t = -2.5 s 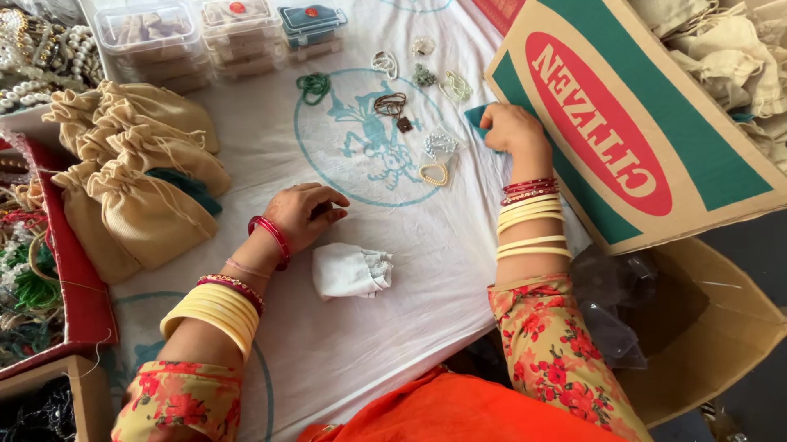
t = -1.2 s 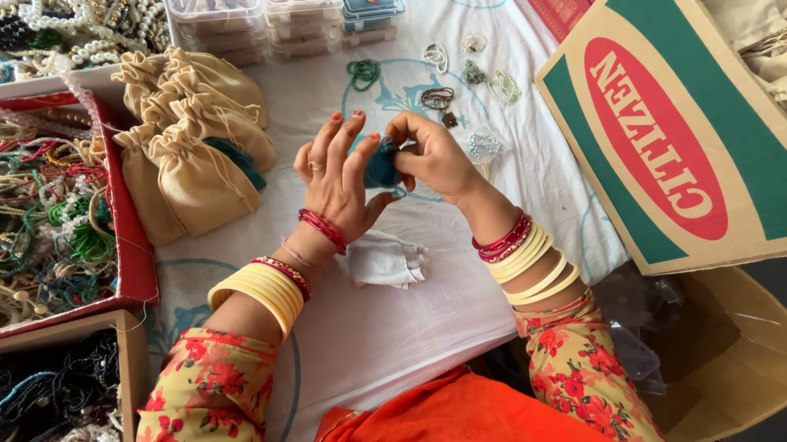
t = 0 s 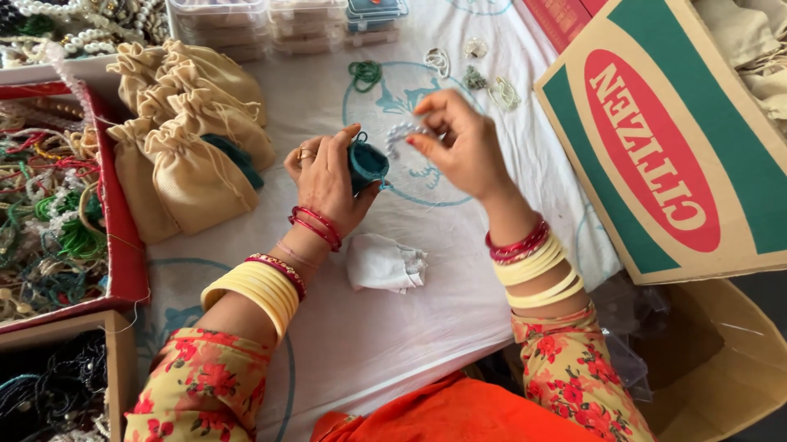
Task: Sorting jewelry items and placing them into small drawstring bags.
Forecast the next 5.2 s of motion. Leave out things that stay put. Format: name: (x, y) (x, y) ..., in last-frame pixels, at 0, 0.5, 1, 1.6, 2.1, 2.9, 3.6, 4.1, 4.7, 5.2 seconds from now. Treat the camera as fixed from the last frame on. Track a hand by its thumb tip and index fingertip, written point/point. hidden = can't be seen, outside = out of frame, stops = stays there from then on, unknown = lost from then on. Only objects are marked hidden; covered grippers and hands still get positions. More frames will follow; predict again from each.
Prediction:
teal drawstring pouch: (366, 167) (374, 169) (358, 172) (363, 177) (373, 173) (366, 170) (361, 160) (355, 159) (343, 136) (272, 106)
packet of pale blue beads: (403, 133) (394, 164) (376, 162) (385, 171) hidden hidden hidden hidden hidden hidden
left hand: (377, 187)/(356, 127) (375, 192)/(368, 141) (363, 166)/(355, 154) (362, 163)/(356, 159) (369, 160)/(363, 156) (369, 163)/(373, 145) (372, 168)/(358, 131) (323, 126)/(350, 126) (353, 148)/(331, 103) (274, 102)/(257, 92)
right hand: (408, 136)/(418, 112) (390, 162)/(389, 148) (381, 158)/(378, 148) (375, 168)/(378, 154) (378, 157)/(386, 142) (375, 150)/(366, 135) (385, 173)/(360, 158) (384, 136)/(378, 127) (398, 130)/(387, 117) (397, 116)/(395, 92)

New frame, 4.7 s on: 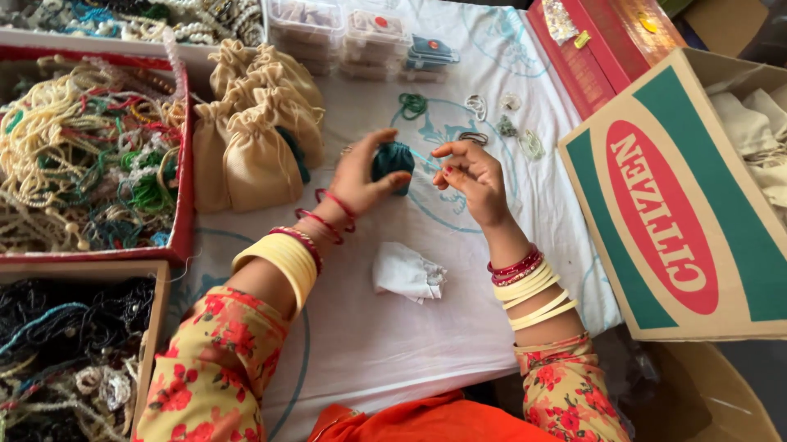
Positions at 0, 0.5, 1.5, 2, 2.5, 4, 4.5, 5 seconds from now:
teal drawstring pouch: (392, 166) (339, 130) (332, 107) (329, 112) stops
Citizen cardboard box: (689, 196) (689, 196) (689, 196) (689, 196) (753, 210) outside outside outside
small clear plastic bag: hidden hidden hidden hidden hidden hidden (653, 133) (678, 162)
left hand: (404, 175)/(393, 135) (347, 125)/(336, 115) (334, 103)/(333, 70) (316, 111)/(318, 80) (384, 151)/(389, 135) (607, 137)/(609, 128) (649, 132)/(636, 119) (664, 150)/(669, 144)
right hand: (448, 167)/(439, 154) (448, 155)/(449, 134) (442, 157)/(445, 140) (520, 125)/(521, 114) (756, 230)/(784, 228) (636, 254)/(660, 253) (663, 258)/(684, 260) (664, 254)/(684, 260)

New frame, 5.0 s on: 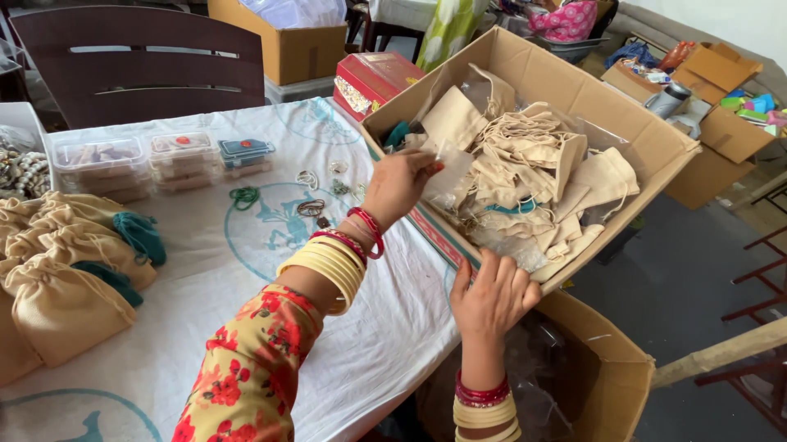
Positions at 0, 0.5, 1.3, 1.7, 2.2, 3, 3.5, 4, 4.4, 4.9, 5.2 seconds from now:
Citizen cardboard box: (526, 160) (520, 177) (401, 226) stops
small clear plastic bag: (448, 172) (405, 159) (215, 274) (244, 277) (241, 281) (263, 274) (244, 284) (241, 281) (244, 281) (263, 286) (265, 286)
brown bead necklace with pendant: (312, 210) (312, 210) (312, 210) (312, 210) (312, 210) (312, 210) (312, 210) (312, 210) (300, 231) (306, 260) (309, 262)
left hand: (432, 167)/(434, 160) (391, 161)/(394, 161) (225, 267)/(214, 261) (248, 274)/(236, 269) (242, 279)/(236, 281) (271, 313)/(248, 263) (247, 297)/(243, 263) (246, 291)/(238, 261) (252, 288)/(240, 265) (263, 300)/(259, 271) (264, 299)/(260, 269)
right hand: (466, 256)/(484, 254) (490, 235)/(511, 237) (216, 291)/(204, 271) (253, 277)/(245, 258) (247, 290)/(233, 268) (277, 274)/(272, 265) (340, 254)/(343, 242) (358, 257)/(361, 248) (295, 261)/(283, 232) (310, 265)/(278, 253) (309, 261)/(298, 258)

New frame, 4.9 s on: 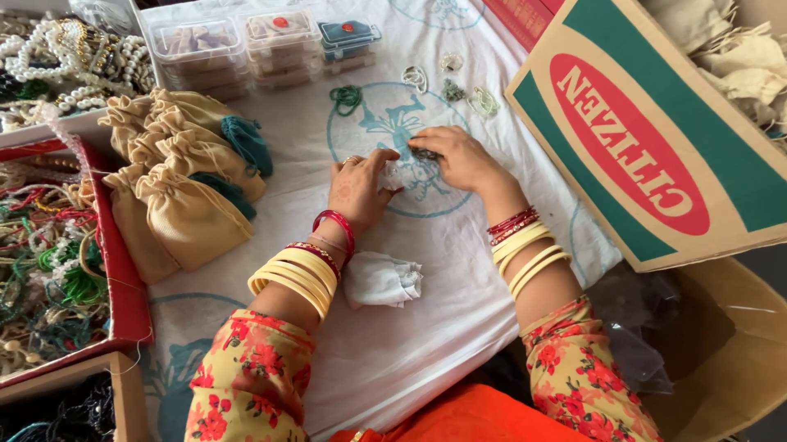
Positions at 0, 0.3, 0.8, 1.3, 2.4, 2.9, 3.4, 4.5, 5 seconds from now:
small clear plastic bag: (397, 174) (398, 175) (390, 168) (383, 162) (390, 176) (389, 171) (386, 187) (437, 145) (457, 153)
brown bead necklace with pendant: (425, 152) (431, 154) (418, 145) (392, 153) (391, 176) (388, 174) (387, 199) (437, 146) (456, 152)
left hand: (395, 189)/(396, 157) (395, 188)/(396, 156) (409, 177)/(391, 138) (402, 180)/(387, 130) (405, 183)/(402, 151) (406, 181)/(402, 153) (392, 188)/(403, 132) (390, 166)/(390, 154) (395, 170)/(393, 160)
right hand: (442, 159)/(411, 140) (439, 154)/(428, 148) (407, 146)/(407, 138) (391, 171)/(396, 162) (411, 164)/(396, 157) (424, 179)/(393, 152) (408, 171)/(398, 158) (451, 129)/(452, 123) (490, 119)/(494, 108)

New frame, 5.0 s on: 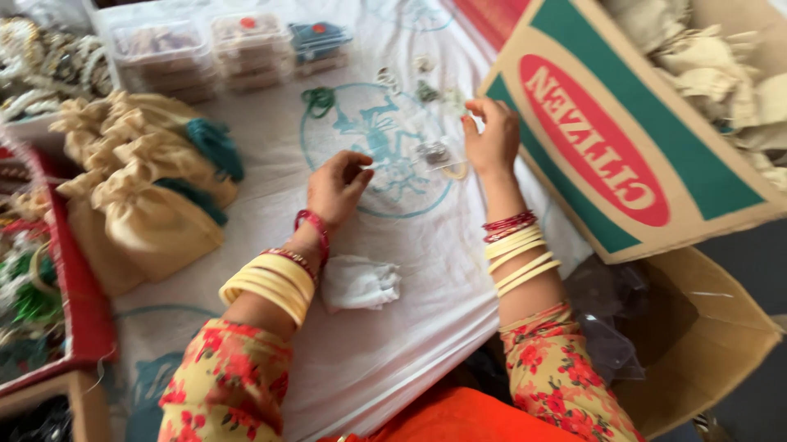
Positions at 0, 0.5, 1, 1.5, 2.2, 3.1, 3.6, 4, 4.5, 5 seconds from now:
Citizen cardboard box: (639, 117) (730, 115) outside outside outside (611, 136) (599, 121) stops
small clear plastic bag: hidden hidden hidden (580, 112) (594, 85) (315, 140) (306, 152) (331, 169) (334, 177) (343, 169)
small clear plastic bag: hidden hidden hidden hidden hidden (362, 225) (361, 223) (350, 190) hidden hidden
left hand: (371, 173)/(369, 162) (376, 172)/(374, 164) (376, 164)/(373, 155) (558, 129)/(560, 107) (580, 95)/(577, 89) (299, 140)/(283, 131) (290, 140)/(277, 130) (324, 156)/(307, 136) (333, 168)/(322, 147) (357, 193)/(329, 139)
right hand: (465, 118)/(468, 106) (645, 131)/(694, 121) (560, 171)/(607, 149) (559, 186)/(584, 168) (560, 191)/(582, 174) (545, 131)/(591, 100) (353, 235)/(344, 222) (335, 176)/(336, 155) (341, 175)/(331, 169) (347, 159)/(343, 150)

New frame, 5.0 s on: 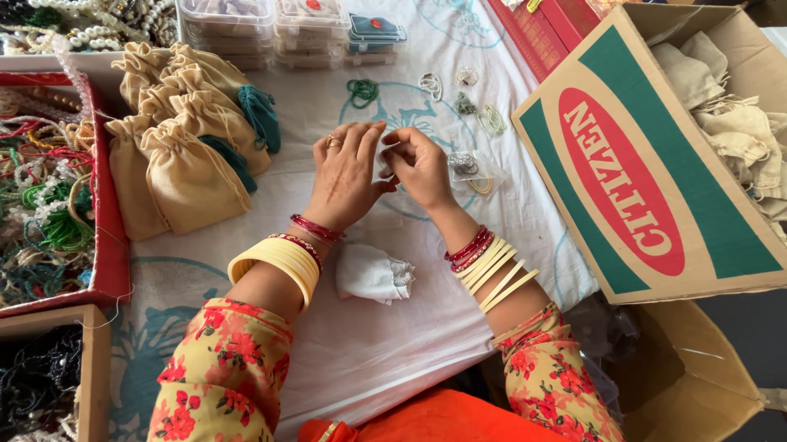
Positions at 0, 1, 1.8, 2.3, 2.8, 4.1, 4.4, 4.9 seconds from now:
pale green bead strand: (491, 119) (490, 131) (488, 131) (402, 145) (396, 156) (384, 161) (378, 159) (381, 154)
left hand: (392, 186)/(382, 126) (385, 178)/(392, 142) (390, 178)/(392, 142) (392, 180)/(390, 137) (390, 179)/(393, 138) (392, 178)/(387, 130) (393, 174)/(378, 117) (399, 174)/(391, 149)
right hand: (387, 151)/(386, 141) (494, 139)/(500, 124) (485, 134)/(491, 130) (402, 150)/(405, 143) (394, 166)/(394, 143) (391, 155)/(392, 129) (387, 161)/(383, 131) (403, 150)/(405, 119)

